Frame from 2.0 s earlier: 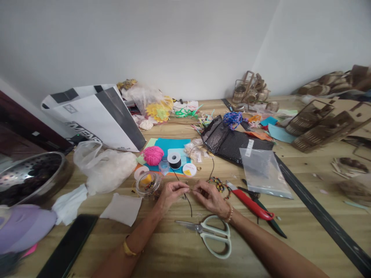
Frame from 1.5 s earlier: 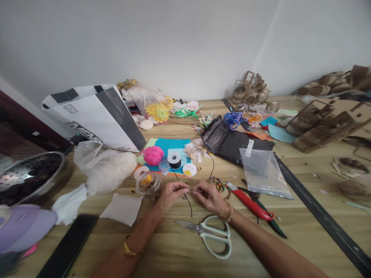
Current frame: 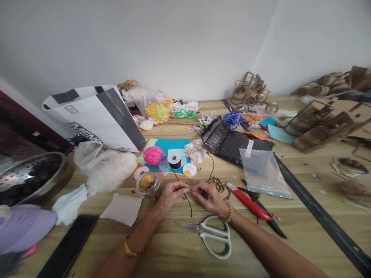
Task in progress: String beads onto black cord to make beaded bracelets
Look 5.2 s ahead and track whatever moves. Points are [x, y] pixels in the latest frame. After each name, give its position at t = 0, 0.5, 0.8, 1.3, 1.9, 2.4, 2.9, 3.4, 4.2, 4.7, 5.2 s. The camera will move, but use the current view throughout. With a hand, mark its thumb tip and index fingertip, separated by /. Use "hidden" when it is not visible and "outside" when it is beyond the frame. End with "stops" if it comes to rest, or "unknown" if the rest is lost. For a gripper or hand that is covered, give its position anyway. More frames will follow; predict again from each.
left hand: [188, 190]/[190, 189] [189, 191]/[190, 190] [189, 192]/[191, 192] [191, 195]/[190, 193] [189, 193]/[192, 191] [189, 192]/[190, 192] [189, 190]/[190, 193] [189, 188]/[191, 191] [180, 198]/[183, 202] [188, 192]/[190, 193] [191, 188]/[189, 190]
right hand: [194, 192]/[195, 196] [193, 192]/[195, 197] [193, 192]/[195, 197] [193, 193]/[194, 197] [194, 193]/[194, 196] [193, 193]/[194, 196] [193, 193]/[194, 196] [195, 190]/[192, 188] [195, 187]/[196, 191] [195, 187]/[196, 192] [194, 192]/[194, 196]

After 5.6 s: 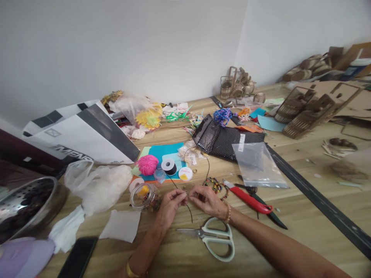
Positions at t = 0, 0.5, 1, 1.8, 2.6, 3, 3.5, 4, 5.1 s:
left hand: [188, 195]/[187, 197] [188, 197]/[187, 196] [189, 200]/[187, 198] [189, 196]/[188, 199] [183, 194]/[187, 196] [185, 196]/[190, 198] [183, 197]/[189, 193] [183, 198]/[189, 196] [178, 196]/[187, 188]
right hand: [190, 198]/[190, 202] [191, 198]/[191, 202] [190, 198]/[192, 202] [190, 197]/[191, 201] [191, 195]/[188, 193] [189, 197]/[191, 199] [195, 196]/[193, 199] [193, 193]/[192, 196] [188, 202]/[187, 205]

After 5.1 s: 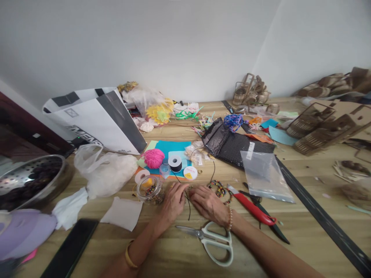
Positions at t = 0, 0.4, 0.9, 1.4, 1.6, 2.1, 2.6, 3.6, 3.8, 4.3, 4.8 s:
clear plastic jar of beads: [151, 190] [151, 190] [151, 190] [151, 190] [153, 190] [151, 189] [154, 191] [159, 184] [162, 185] [156, 190] [157, 193]
left hand: [181, 194]/[191, 187] [181, 194]/[191, 187] [185, 194]/[193, 188] [176, 188]/[178, 184] [160, 183]/[160, 182] [159, 191]/[154, 193] [162, 197]/[158, 202] [173, 193]/[151, 171] [173, 192]/[157, 173] [158, 197]/[154, 177] [153, 202]/[157, 180]

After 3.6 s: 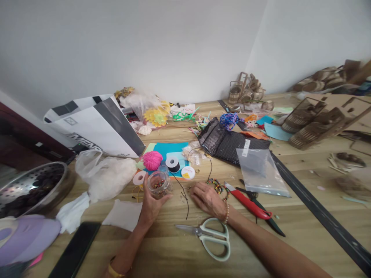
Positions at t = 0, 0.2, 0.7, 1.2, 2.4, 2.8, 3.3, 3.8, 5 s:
clear plastic jar of beads: [158, 185] [160, 186] [155, 191] [156, 194] [158, 193] [160, 191] [160, 192] [161, 190] [162, 189]
left hand: [171, 193]/[149, 172] [171, 192]/[154, 174] [157, 198]/[152, 178] [153, 202]/[155, 181] [155, 202]/[162, 180] [152, 202]/[163, 180] [152, 202]/[164, 180] [154, 200]/[165, 178] [154, 199]/[167, 176]

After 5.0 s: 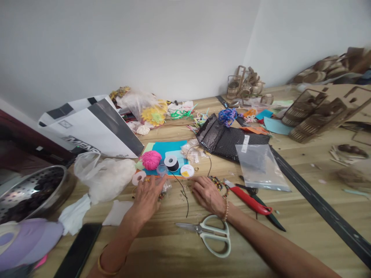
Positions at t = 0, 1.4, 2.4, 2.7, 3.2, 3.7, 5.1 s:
clear plastic jar of beads: [162, 188] [163, 187] [162, 187] [163, 187] [162, 188] [158, 191] [131, 198]
left hand: [153, 199]/[166, 175] [153, 197]/[166, 174] [151, 198]/[165, 175] [153, 196]/[166, 174] [153, 197]/[164, 174] [158, 200]/[157, 177] unknown

